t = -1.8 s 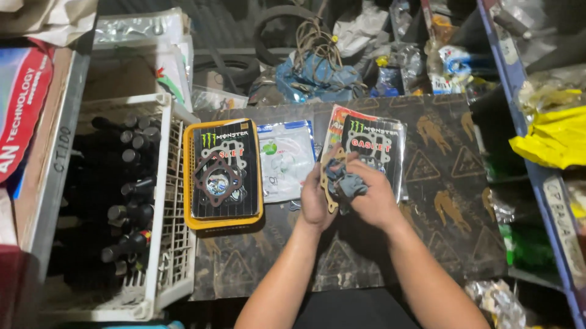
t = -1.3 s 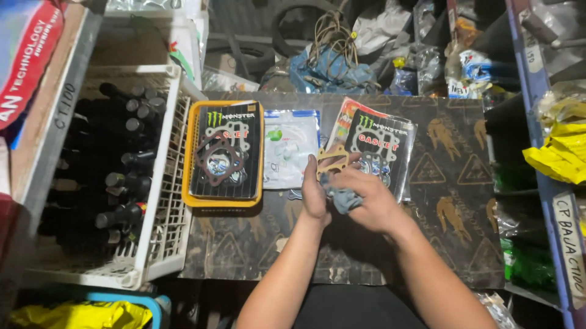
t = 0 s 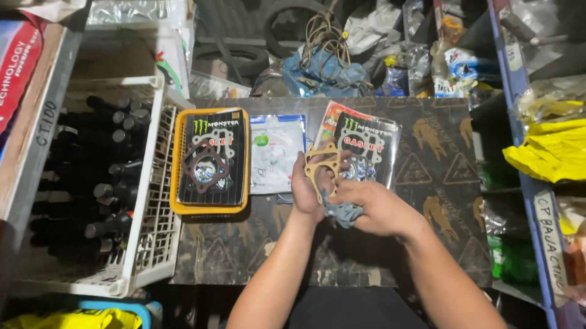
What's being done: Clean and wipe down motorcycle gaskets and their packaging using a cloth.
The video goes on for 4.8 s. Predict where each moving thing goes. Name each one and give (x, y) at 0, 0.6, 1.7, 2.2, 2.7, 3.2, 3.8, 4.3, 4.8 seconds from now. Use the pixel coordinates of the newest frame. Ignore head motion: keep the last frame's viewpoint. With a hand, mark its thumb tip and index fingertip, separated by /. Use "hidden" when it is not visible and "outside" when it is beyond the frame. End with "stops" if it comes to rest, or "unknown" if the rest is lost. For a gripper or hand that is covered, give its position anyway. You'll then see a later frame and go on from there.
tan paper gasket: (323, 171) (289, 167) (315, 168) (285, 178) (303, 178) (293, 176) (281, 174) (309, 168) (280, 158)
blue-grey cloth: (344, 212) (312, 189) (322, 189) (297, 171) (319, 163) (320, 175) (288, 170) (341, 173) (312, 165)
left hand: (295, 152)/(333, 138) (253, 149)/(290, 135) (285, 163)/(325, 150) (259, 154)/(294, 148) (279, 156)/(307, 152) (292, 157)/(319, 151) (251, 151)/(288, 144) (283, 143)/(305, 129) (267, 172)/(242, 153)
right hand: (356, 217)/(331, 206) (323, 199)/(302, 176) (330, 200)/(313, 178) (302, 179)/(290, 155) (326, 180)/(316, 149) (314, 186)/(305, 168) (297, 181)/(281, 151) (331, 181)/(335, 178) (300, 170)/(305, 168)

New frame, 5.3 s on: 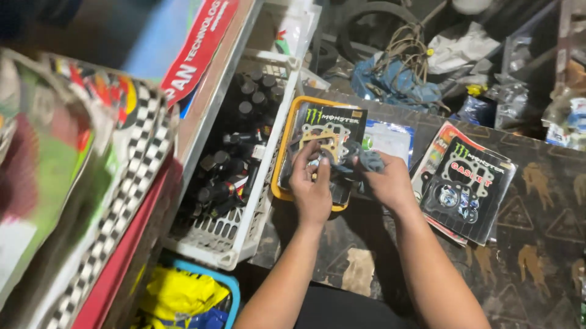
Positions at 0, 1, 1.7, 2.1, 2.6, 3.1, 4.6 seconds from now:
tan paper gasket: (318, 146) (329, 160) stops
blue-grey cloth: (364, 164) (469, 194) (444, 196) (465, 194) (454, 198) (471, 153) (446, 178)
black Monster gasket pack: (468, 188) (481, 181) (447, 182) (440, 182) (439, 181) (440, 187) (429, 184)
left hand: (328, 160)/(316, 140) (474, 202)/(456, 180) (442, 193)/(424, 180) (438, 181)/(427, 166) (433, 185)/(425, 163) (426, 191)/(421, 168) (409, 185)/(418, 172)
right hand: (354, 167)/(357, 164) (486, 218)/(487, 187) (453, 213)/(451, 186) (453, 192)/(473, 172) (460, 214)/(451, 187) (464, 158)/(468, 138) (454, 197)/(454, 172)

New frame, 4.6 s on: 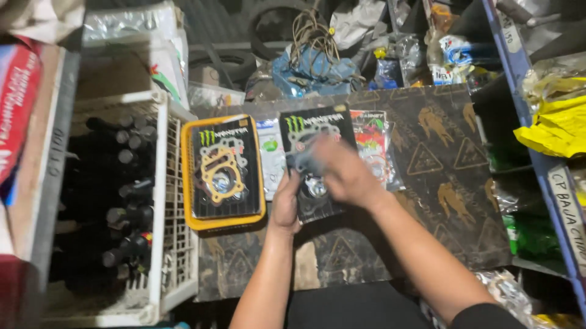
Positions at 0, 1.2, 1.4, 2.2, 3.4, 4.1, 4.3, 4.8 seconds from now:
blue-grey cloth: (309, 157) (363, 138) (345, 156) (320, 147) (332, 128) (355, 131) (342, 162) (340, 139)
black Monster gasket pack: (322, 163) (367, 170) (343, 163) (329, 164) (328, 156) (357, 162) (354, 152) (330, 163)
left hand: (292, 172)/(301, 156) (338, 177)/(340, 160) (314, 172)/(319, 155) (295, 166)/(305, 149) (299, 161)/(310, 143) (324, 168)/(332, 154) (322, 163)/(328, 148) (298, 164)/(315, 152)
right hand: (323, 172)/(312, 151) (366, 149)/(362, 138) (350, 168)/(342, 160) (318, 157)/(321, 139) (324, 140)/(325, 120) (358, 149)/(354, 127) (343, 177)/(337, 161) (333, 152)/(337, 134)

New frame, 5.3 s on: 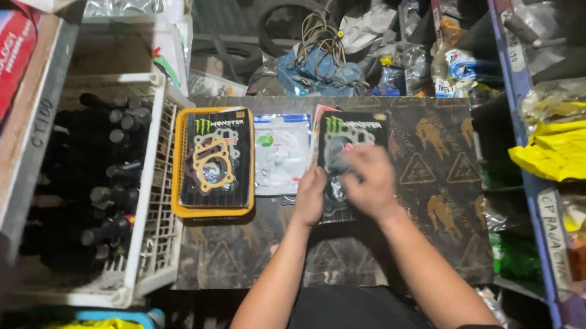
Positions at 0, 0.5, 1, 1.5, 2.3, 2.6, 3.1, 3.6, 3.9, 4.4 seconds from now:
blue-grey cloth: (340, 160) (343, 176) (336, 151) (322, 144) (312, 159) (312, 137) (322, 162) (351, 138) (324, 125) (280, 176)
black Monster gasket pack: (353, 166) (354, 154) (321, 154) (337, 158) (333, 168) (314, 164) (333, 158) (349, 162) (330, 167) (299, 153)
left hand: (321, 168)/(326, 157) (322, 160)/(332, 145) (285, 158)/(297, 147) (301, 158)/(315, 159) (298, 170)/(312, 157) (279, 166)/(293, 155) (299, 162)/(315, 151) (318, 170)/(331, 162) (298, 170)/(312, 164) (266, 158)/(283, 147)
right hand: (343, 172)/(339, 158) (346, 189)/(339, 175) (329, 155)/(336, 153) (312, 163)/(326, 133) (317, 168)/(313, 149) (299, 145)/(317, 124) (328, 182)/(313, 162) (344, 156)/(354, 122) (325, 141)/(330, 112) (284, 192)/(278, 165)

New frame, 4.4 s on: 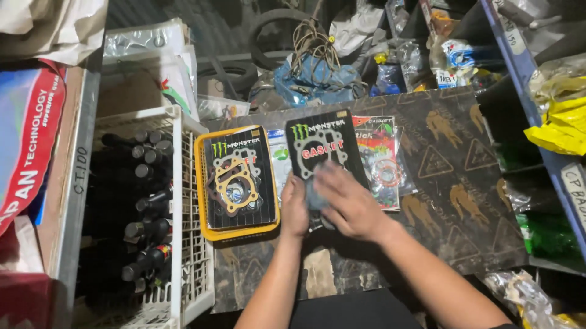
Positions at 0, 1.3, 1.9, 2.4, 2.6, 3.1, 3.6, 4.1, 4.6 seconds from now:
blue-grey cloth: (315, 194) (306, 190) (357, 174) (366, 168) (334, 180) (332, 157) (357, 164) (372, 171) (348, 143)
black Monster gasket pack: (328, 168) (325, 169) (352, 175) (365, 170) (354, 169) (329, 170) (373, 173) (370, 166) (356, 179)
left hand: (296, 177)/(309, 164) (293, 168)/(300, 160) (324, 176)/(331, 160) (336, 177)/(337, 167) (327, 170)/(327, 167) (300, 172)/(310, 171) (340, 180)/(352, 171) (342, 173)/(353, 162) (325, 178)/(338, 171)
right hand: (320, 209)/(312, 183) (302, 204)/(295, 177) (352, 184)/(352, 155) (373, 187)/(367, 169) (338, 199)/(334, 173) (334, 176)/(331, 157) (360, 176)/(358, 154) (379, 186)/(370, 165) (342, 158)/(347, 126)

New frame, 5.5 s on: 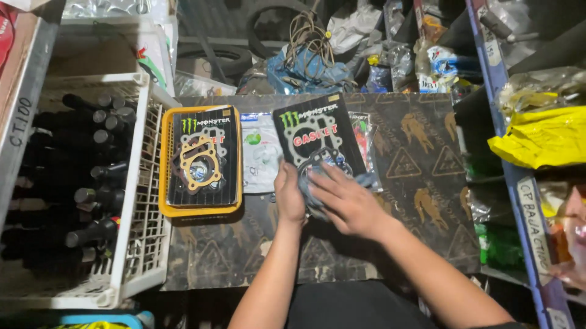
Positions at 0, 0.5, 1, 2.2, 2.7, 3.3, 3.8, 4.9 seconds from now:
blue-grey cloth: (320, 183) (343, 130) (257, 161) (306, 153) (287, 135) (346, 132) (303, 163) (301, 170)
black Monster gasket pack: (318, 154) (330, 170) (297, 168) (330, 167) (307, 157) (333, 160) (327, 159) (321, 160)
left hand: (285, 162)/(301, 151) (296, 172)/(308, 161) (269, 180)/(276, 168) (305, 172)/(313, 162) (271, 158)/(286, 150) (301, 164)/(308, 156) (294, 167)/(305, 155) (284, 169)/(294, 156)
right hand: (320, 208)/(309, 187) (345, 145)/(348, 120) (262, 177)/(253, 152) (309, 158)/(304, 136) (300, 130)/(290, 112) (342, 150)/(359, 118) (313, 179)/(303, 159) (306, 187)/(294, 163)

